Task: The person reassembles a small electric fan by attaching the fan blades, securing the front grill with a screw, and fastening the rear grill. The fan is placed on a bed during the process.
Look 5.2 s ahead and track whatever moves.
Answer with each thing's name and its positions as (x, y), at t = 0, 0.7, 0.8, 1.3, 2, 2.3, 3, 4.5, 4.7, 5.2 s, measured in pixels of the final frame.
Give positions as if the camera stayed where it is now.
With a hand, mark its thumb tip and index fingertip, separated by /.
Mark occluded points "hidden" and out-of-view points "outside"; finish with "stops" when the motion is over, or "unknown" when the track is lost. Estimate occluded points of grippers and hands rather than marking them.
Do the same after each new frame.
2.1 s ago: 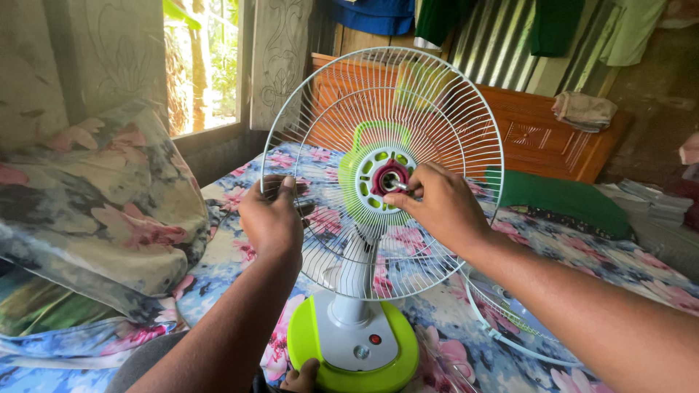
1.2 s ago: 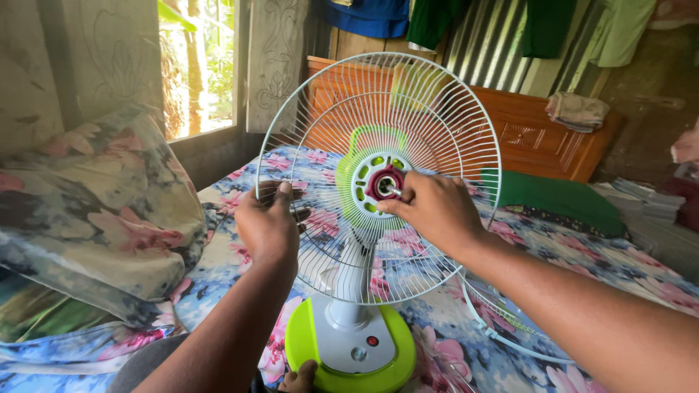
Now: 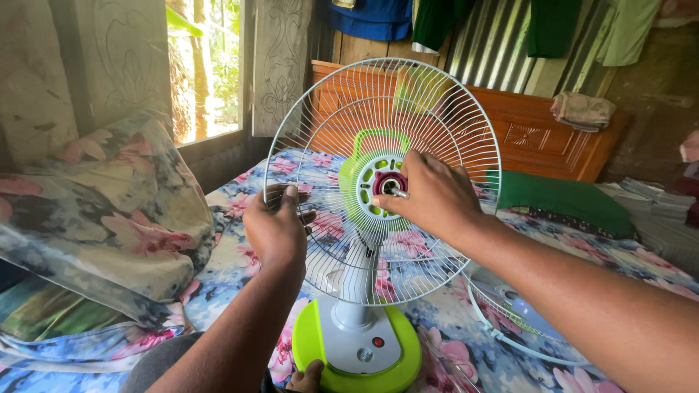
right hand: (377, 204)/(410, 176) (388, 169)/(405, 197) (404, 173)/(400, 209) (405, 169)/(413, 198) (376, 225)/(368, 234) (387, 207)/(410, 211) (382, 177)/(412, 193) (396, 169)/(415, 195) (397, 167)/(412, 193) (395, 169)/(408, 193)

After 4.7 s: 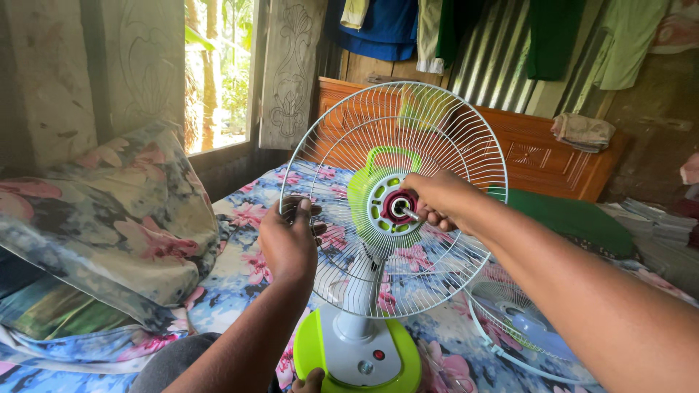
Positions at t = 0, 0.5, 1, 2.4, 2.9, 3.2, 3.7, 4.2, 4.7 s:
green and white table fan with rear grill: (378, 240) (379, 240) (378, 241) (402, 250) stops
dark red locking nut: (401, 206) (399, 207) (398, 207) (440, 215) (440, 215) (440, 215) (440, 215) hidden hidden
translucent blue fan blade: (531, 326) (531, 326) hidden (585, 273) (565, 219) (490, 244) (469, 247) (501, 238) (475, 234)
left hand: (306, 200)/(306, 205) (306, 203)/(308, 206) (304, 205)/(306, 210) (395, 358)/(388, 368) (494, 316)/(457, 254) (468, 288)/(438, 238) (417, 265)/(416, 249) (423, 250)/(425, 229) (408, 242)/(410, 226)
right hand: (404, 183)/(418, 208) (402, 185)/(415, 209) (406, 189)/(423, 211) (608, 321)/(615, 314) (582, 295)/(582, 290) (499, 321)/(489, 307) (481, 309)/(476, 280) (468, 242)/(450, 232) (451, 239)/(436, 233)

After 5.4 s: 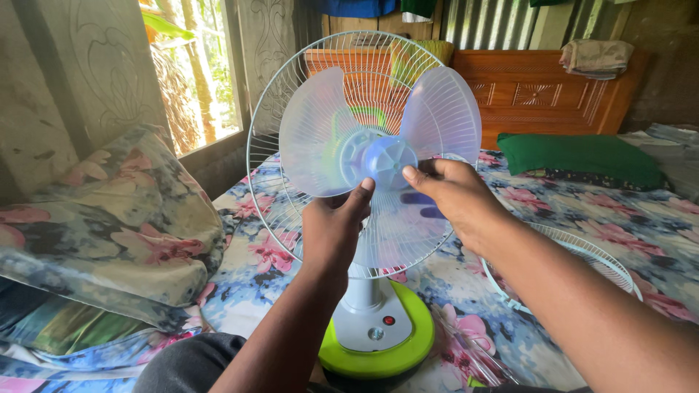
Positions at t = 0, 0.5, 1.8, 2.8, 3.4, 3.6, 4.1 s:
green and white table fan with rear grill: (366, 210) (366, 211) (323, 183) (342, 210) (348, 202) stops
translucent blue fan blade: (389, 163) (383, 175) (333, 174) stops
white wire front grill: (562, 267) (562, 267) (562, 267) (562, 267) (562, 267) (562, 267) (678, 314)
light blue plastic rim ring: (565, 278) (565, 278) (565, 278) (565, 278) (565, 278) (565, 278) (642, 307)
round lime green cap: hidden hidden hidden hidden hidden (556, 288) (566, 297)
black plastic knob: (609, 273) (609, 273) (609, 273) (609, 273) (609, 273) (609, 273) (637, 313)
left hand: (370, 185)/(371, 203) (284, 200)/(287, 189) (240, 172)/(241, 161) (236, 197)/(270, 193) (363, 309)/(365, 317) (399, 333)/(403, 336) (436, 348)/(438, 353)
right hand: (406, 171)/(399, 179) (397, 186)/(392, 190) (416, 187)/(407, 174) (429, 257)/(433, 225) (489, 284)/(486, 267) (563, 304)/(567, 279) (548, 325)/(537, 308)

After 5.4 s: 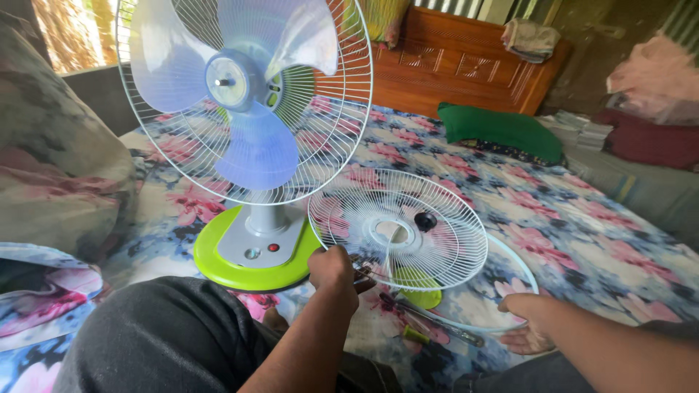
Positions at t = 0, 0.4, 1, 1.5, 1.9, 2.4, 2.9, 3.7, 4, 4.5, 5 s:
white wire front grill: (395, 229) (399, 225) (396, 220) (400, 239) (398, 258) (404, 258) (390, 245) (395, 252) (378, 245) (386, 238) (393, 231)
light blue plastic rim ring: (459, 278) (508, 245) (522, 253) stops
round lime green cap: (421, 290) (438, 271) (473, 232) stops
black plastic knob: (425, 222) (423, 212) (420, 205) (425, 230) (427, 258) (432, 262) (417, 246) (488, 257) (525, 297) hidden hidden
small lime green peg: (415, 335) (415, 335) (415, 335) (415, 335) (415, 335) (415, 335) (415, 334) (508, 311) (537, 304) (530, 316) (530, 316)
clear-handled screwdriver: (442, 324) (442, 324) (442, 324) (511, 342) (509, 336) stops
left hand: (336, 253)/(337, 249) (331, 253)/(332, 250) (332, 250)/(330, 246) (331, 260)/(334, 257) (323, 257)/(329, 257) (329, 258)/(328, 255) (327, 250)/(308, 246) (312, 248)/(303, 246) (307, 246)/(293, 246) (304, 245)/(298, 243) (309, 243)/(305, 240)
right hand: (501, 310)/(512, 318) (511, 278)/(508, 279) (420, 318)/(424, 310) (492, 309)/(492, 307) (457, 267)/(450, 271) (429, 319)/(431, 328) (417, 348)/(412, 331) (480, 259)/(491, 271) (512, 280)/(526, 284) (508, 296)/(523, 291) (494, 255)/(483, 231)

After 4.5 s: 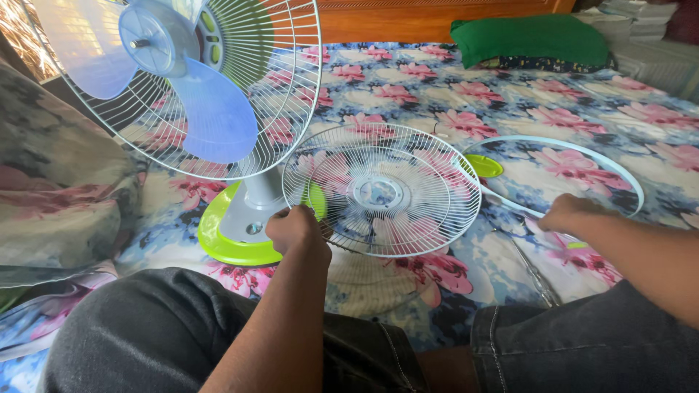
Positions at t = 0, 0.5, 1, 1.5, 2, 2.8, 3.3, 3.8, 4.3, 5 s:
white wire front grill: (380, 191) (389, 183) (392, 156) (401, 159) (416, 226) (421, 215) (422, 220) (414, 223) stops
round lime green cap: (479, 166) (484, 164) (480, 168) (420, 186) (406, 230) (411, 227) stops
left hand: (303, 212)/(298, 211) (308, 208)/(305, 206) (313, 207)/(306, 205) (307, 203)/(304, 204) (313, 217)/(315, 216) (328, 209)/(325, 213) (334, 199)/(335, 212) (333, 219)/(338, 223) (324, 219)/(327, 222) (332, 224)/(329, 216)
right hand: (540, 229)/(558, 220) (520, 187)/(506, 162) (497, 189)/(503, 176) (443, 195)/(437, 186) (505, 177)/(489, 195) (505, 167)/(488, 172) (508, 184)/(493, 175) (497, 204)/(492, 193) (491, 210)/(487, 202) (495, 220)/(486, 214)

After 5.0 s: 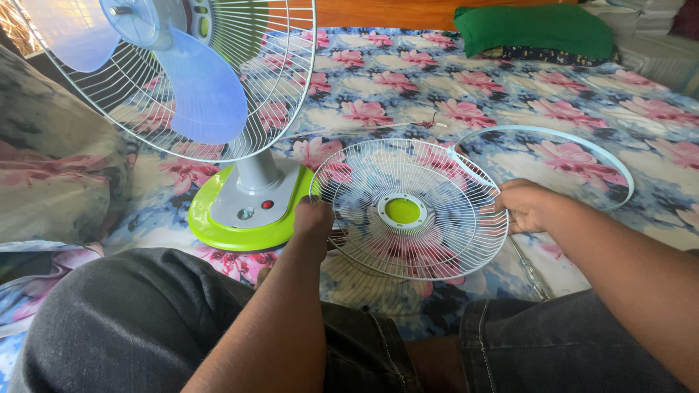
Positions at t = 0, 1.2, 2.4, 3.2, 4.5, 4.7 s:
left hand: (324, 208)/(322, 200) (334, 211)/(321, 201) (332, 219)/(321, 207) stops
right hand: (489, 209)/(480, 203) (488, 210)/(482, 201) (513, 188)/(510, 190) (519, 197)/(519, 197) (429, 223)/(425, 217) (428, 223)/(424, 217)

